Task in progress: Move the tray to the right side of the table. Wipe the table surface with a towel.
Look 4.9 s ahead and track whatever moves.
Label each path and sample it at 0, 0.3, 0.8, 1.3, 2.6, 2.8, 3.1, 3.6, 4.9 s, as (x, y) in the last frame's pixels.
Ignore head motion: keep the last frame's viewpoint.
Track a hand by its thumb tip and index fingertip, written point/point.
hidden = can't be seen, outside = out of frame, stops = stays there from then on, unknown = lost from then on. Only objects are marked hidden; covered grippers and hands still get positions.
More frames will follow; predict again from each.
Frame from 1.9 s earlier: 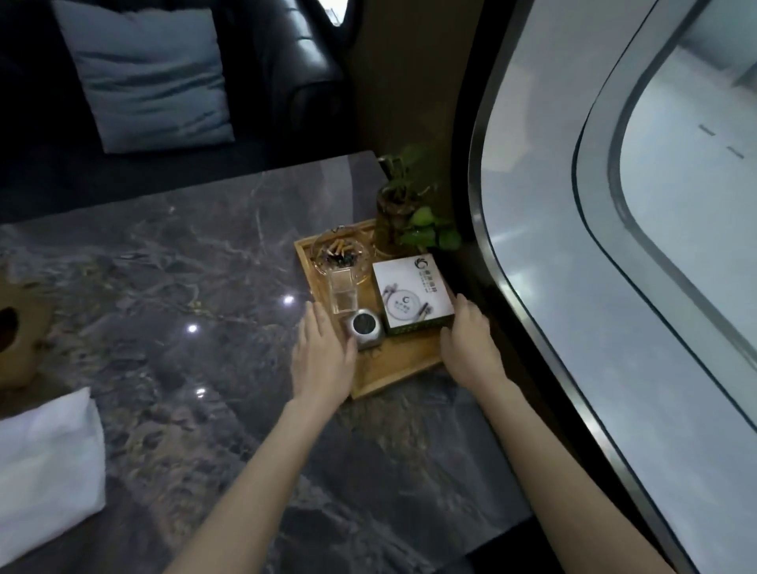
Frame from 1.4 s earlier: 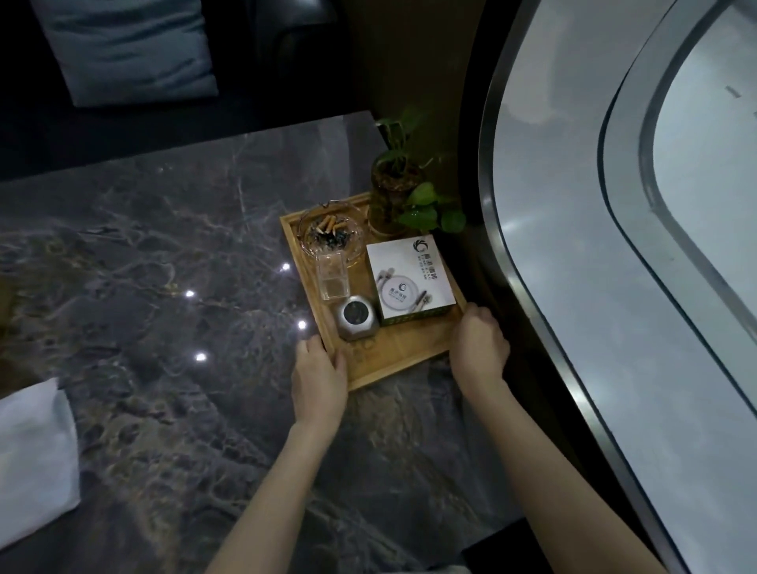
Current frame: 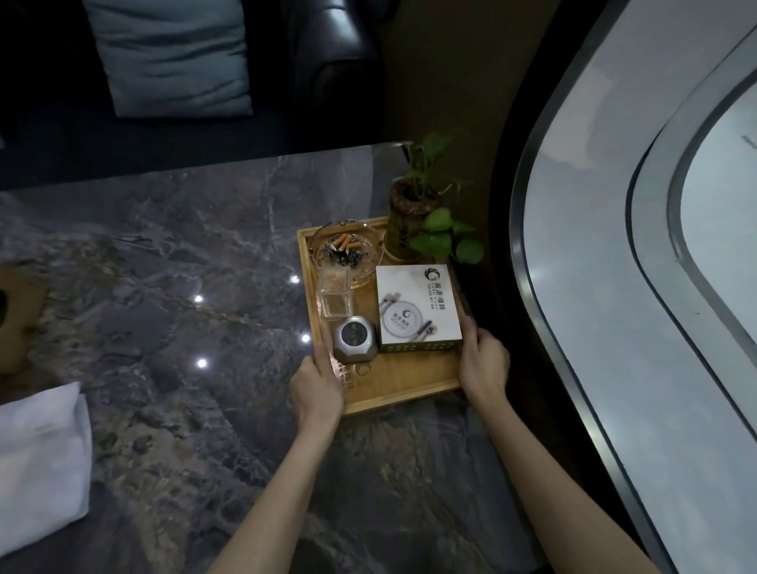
wooden tray with plant and small items: (384, 314) (339, 295) (203, 316) (163, 369) (197, 382) (197, 383) (192, 387) stops
white folded towel: (36, 464) (36, 464) (36, 464) (36, 464) (36, 464) (36, 464) (36, 464) (40, 459) (181, 389)
left hand: (315, 337)/(330, 362) (260, 322)/(282, 343) (101, 361)/(147, 377) (51, 423)/(98, 438) (97, 458)/(117, 445) (108, 447)/(114, 453) (64, 454)/(71, 472) outside (1, 396)/(5, 369)
right hand: (472, 315)/(459, 334) (437, 297)/(428, 314) (321, 312)/(311, 347) (270, 369)/(267, 399) (268, 409)/(289, 414) (270, 411)/(289, 411) (213, 389)/(233, 392) outside/(3, 405) (158, 384)/(163, 385)

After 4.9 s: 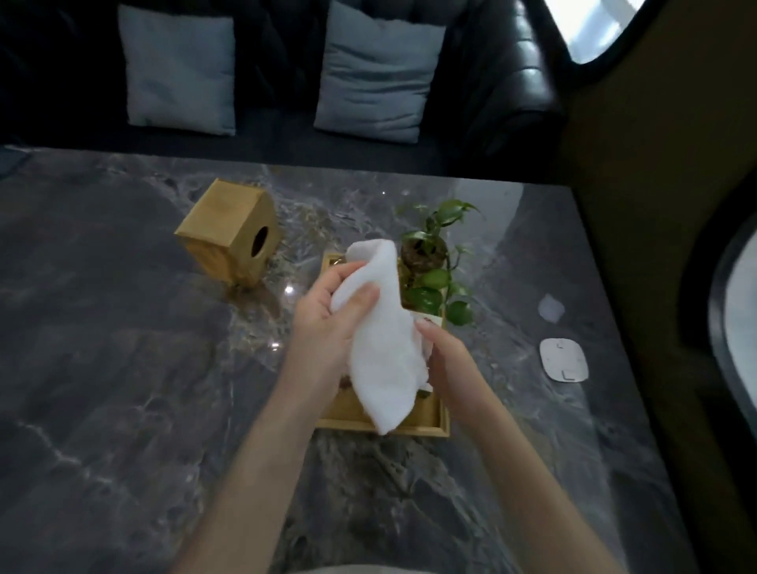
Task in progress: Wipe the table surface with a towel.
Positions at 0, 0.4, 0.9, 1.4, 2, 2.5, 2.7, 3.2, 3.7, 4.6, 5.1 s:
white folded towel: (382, 335) (527, 388) (610, 321) (568, 296) (575, 295) (561, 274) (540, 279) (580, 293) (551, 290) (580, 356) (369, 402)
left hand: (376, 281)/(377, 266) (523, 326)/(526, 318) (517, 317)/(509, 304) (511, 314)/(486, 286) (509, 315)/(484, 286) (508, 314)/(483, 287) (510, 312)/(484, 286) (510, 313)/(484, 286) (517, 319)/(484, 287) (557, 346)/(562, 337) (338, 427)/(344, 365)
right hand: (408, 317)/(392, 323) (564, 355)/(535, 374) (626, 289)/(605, 299) (541, 294)/(556, 300) (551, 301)/(570, 280) (539, 261)/(549, 247) (519, 277)/(520, 259) (571, 299)/(562, 274) (534, 298)/(529, 282) (623, 327)/(622, 329) (395, 414)/(381, 369)

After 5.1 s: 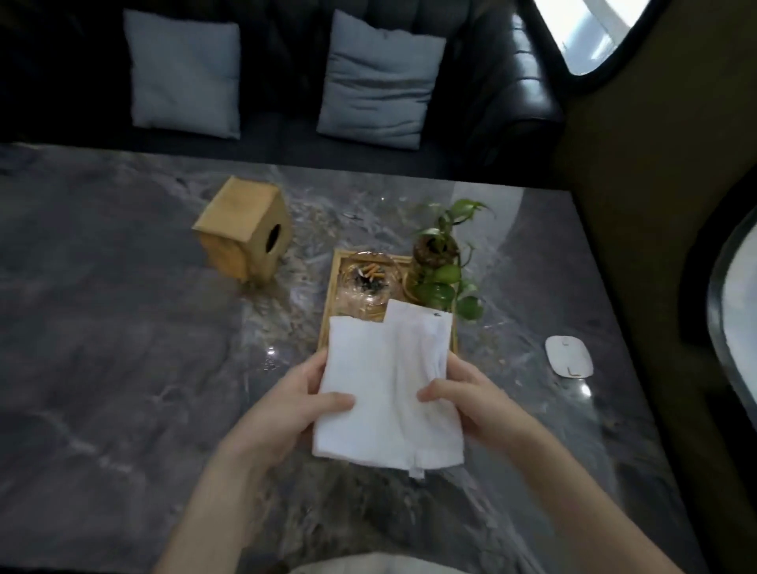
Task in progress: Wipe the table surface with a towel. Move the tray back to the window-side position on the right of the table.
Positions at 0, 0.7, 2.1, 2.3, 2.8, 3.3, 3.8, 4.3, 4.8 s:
wooden tray with plant and small items: (388, 325) (388, 325) (390, 333) (389, 334) (389, 332) (394, 337) (469, 301) (565, 328) (564, 355)
white folded towel: (388, 388) (264, 356) (248, 362) stops
left hand: (361, 410)/(363, 353) (221, 352)/(223, 312) (327, 383)/(315, 386) (318, 383)/(310, 387) (317, 358)/(313, 365) (324, 346)/(329, 380) (404, 308)/(403, 335) (504, 328)/(506, 360) (510, 359)/(510, 391)
right hand: (414, 398)/(399, 357) (281, 347)/(286, 313) (450, 397)/(455, 398) (452, 398)/(458, 403) (453, 389)/(462, 396) (470, 356)/(462, 373) (559, 325)/(540, 344) (665, 351)/(649, 368) (656, 383)/(639, 397)

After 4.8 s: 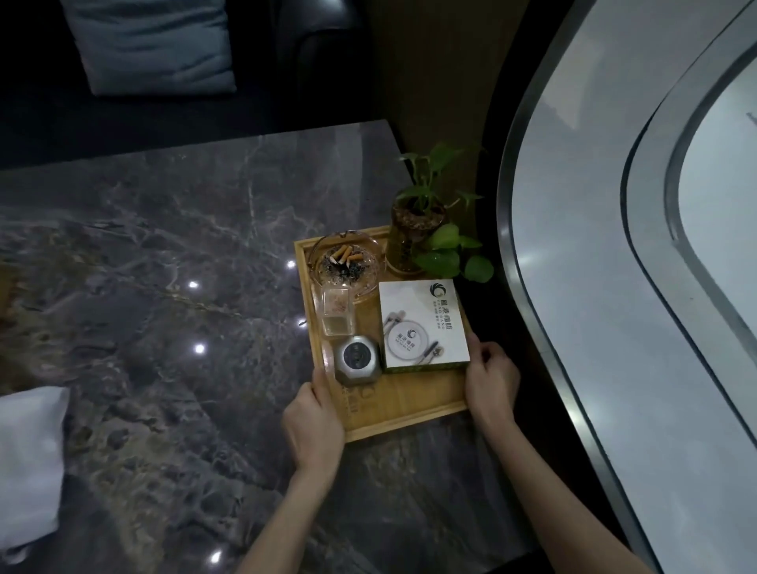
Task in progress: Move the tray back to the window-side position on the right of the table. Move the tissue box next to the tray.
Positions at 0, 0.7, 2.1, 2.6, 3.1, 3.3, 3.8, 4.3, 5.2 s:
wooden tray with plant and small items: (387, 331) (387, 335) (390, 300) (390, 279) stops
wooden tissue box: (5, 302) (5, 302) (5, 302) (5, 302) (5, 302) (5, 302) (5, 302) outside (46, 271)
left hand: (315, 367)/(332, 397) (326, 367)/(317, 388) (369, 396)/(326, 349) (373, 366)/(329, 325) (374, 357)/(330, 321) (359, 358)/(329, 319) (165, 354)/(173, 365) outside outside
right hand: (476, 334)/(469, 350) (486, 359)/(478, 350) (435, 380)/(472, 344) (438, 351)/(471, 318) (438, 345)/(469, 313) (428, 330)/(449, 320) (210, 329)/(234, 350) outside outside

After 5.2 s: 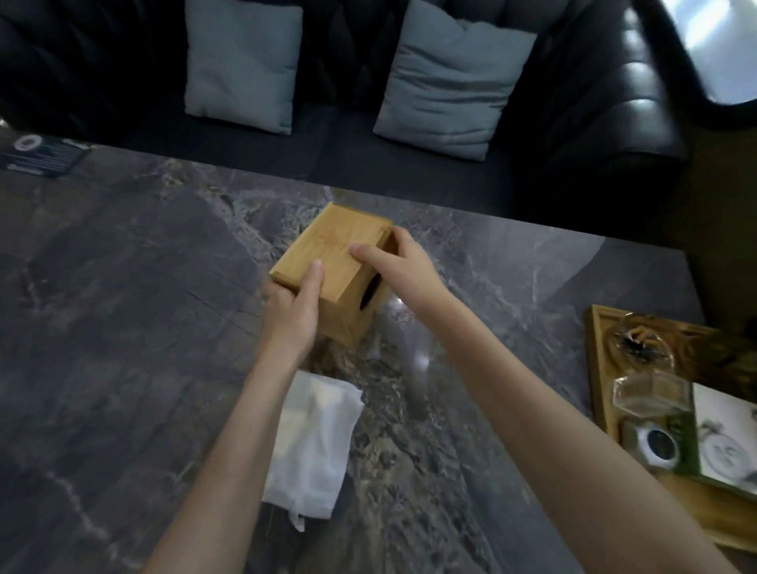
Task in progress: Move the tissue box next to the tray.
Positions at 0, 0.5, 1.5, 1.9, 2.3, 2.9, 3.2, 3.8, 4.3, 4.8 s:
wooden tissue box: (337, 271) (477, 263) outside outside outside outside outside outside outside outside
left hand: (313, 257)/(280, 270) (499, 309)/(440, 291) outside outside outside outside outside outside outside outside
right hand: (347, 244)/(368, 232) (590, 307)/(596, 263) outside outside outside outside outside outside outside outside

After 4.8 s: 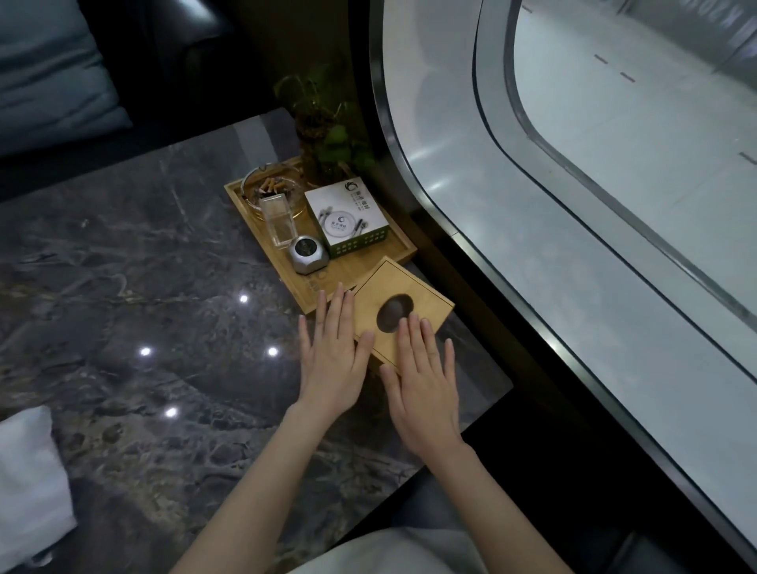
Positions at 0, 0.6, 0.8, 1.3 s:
wooden tissue box: (394, 315) (412, 284) stops
left hand: (371, 328)/(347, 285) (385, 285)/(372, 248) (389, 281)/(377, 244) (385, 275)/(374, 251)
right hand: (385, 358)/(407, 318) (396, 325)/(412, 289) (397, 320)/(415, 286) (393, 309)/(407, 276)

